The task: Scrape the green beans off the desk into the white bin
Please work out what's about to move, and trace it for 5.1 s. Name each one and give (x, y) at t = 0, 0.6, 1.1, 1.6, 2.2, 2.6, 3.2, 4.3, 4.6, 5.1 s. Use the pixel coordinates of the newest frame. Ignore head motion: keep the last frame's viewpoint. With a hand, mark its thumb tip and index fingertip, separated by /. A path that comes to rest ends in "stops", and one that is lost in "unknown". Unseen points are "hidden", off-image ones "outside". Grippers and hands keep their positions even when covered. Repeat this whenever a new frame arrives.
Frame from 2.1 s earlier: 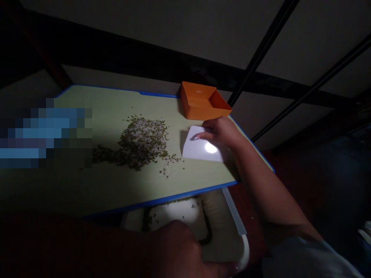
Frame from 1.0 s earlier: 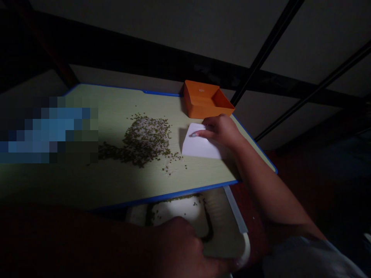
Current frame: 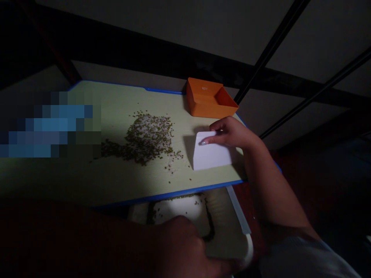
white plastic scraper: (213, 151) (209, 152) (209, 162) (211, 166) (210, 166) (209, 168) (200, 163) (201, 151) (210, 140) (201, 145)
right hand: (201, 144)/(216, 141) (196, 145)/(213, 143) (194, 155)/(214, 150) (195, 160)/(213, 154) (195, 160)/(211, 155) (193, 161)/(209, 156) (185, 155)/(204, 152) (191, 138)/(206, 142) (203, 126)/(221, 131) (193, 130)/(209, 136)

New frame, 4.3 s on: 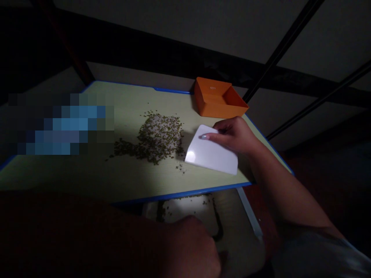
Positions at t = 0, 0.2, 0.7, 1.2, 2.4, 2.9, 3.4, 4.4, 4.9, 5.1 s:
white plastic scraper: (212, 151) (221, 140) (211, 144) (205, 148) (233, 190) (219, 184) (234, 168) (206, 175) (206, 159) (211, 136)
white plastic bin: (200, 228) (200, 226) (199, 224) (200, 226) (196, 227) (196, 225) (196, 223) (187, 223) (189, 222) (192, 219)
left hand: (200, 276)/(201, 273) (204, 275)/(207, 267) (208, 273)/(212, 259) outside/(208, 265) outside/(205, 265) unknown
right hand: (203, 138)/(217, 141) (214, 126)/(232, 131) (203, 129)/(219, 135) (196, 133)/(212, 139) (232, 162)/(239, 173) (216, 158)/(228, 170) (233, 146)/(245, 158) (209, 188)/(205, 183) (210, 169)/(207, 168) (218, 147)/(214, 147)

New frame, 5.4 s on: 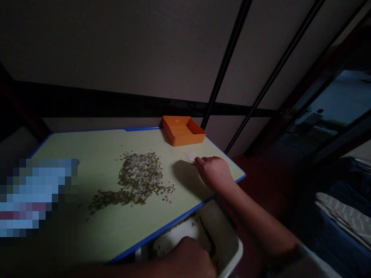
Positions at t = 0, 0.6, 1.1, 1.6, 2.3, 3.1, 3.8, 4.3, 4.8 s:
white plastic scraper: (193, 160) (190, 161) (188, 162) (184, 168) (183, 171) (188, 174) stops
white plastic bin: (188, 243) (188, 243) (190, 241) (195, 247) (192, 256) (194, 266) (192, 262) (199, 257) (203, 254)
left hand: (203, 277)/outside outside/(219, 273) (212, 277)/(211, 257) outside outside/(216, 254) outside (225, 276)/(216, 273) (233, 277)/(224, 275) (237, 275)/(229, 277)
right hand: (195, 164)/(198, 166) (186, 162)/(185, 164) (181, 152)/(181, 152) (176, 160)/(178, 156) (177, 162)/(178, 159) (185, 166)/(187, 164) (184, 167)/(184, 162) stops

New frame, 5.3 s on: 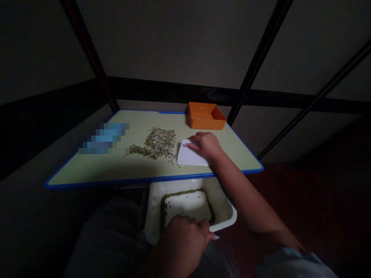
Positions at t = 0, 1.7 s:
white plastic scraper: (192, 154) (193, 163)
left hand: (211, 238)/(202, 236) (148, 194)/(144, 208)
right hand: (186, 145)/(189, 141) (184, 153)/(186, 150)

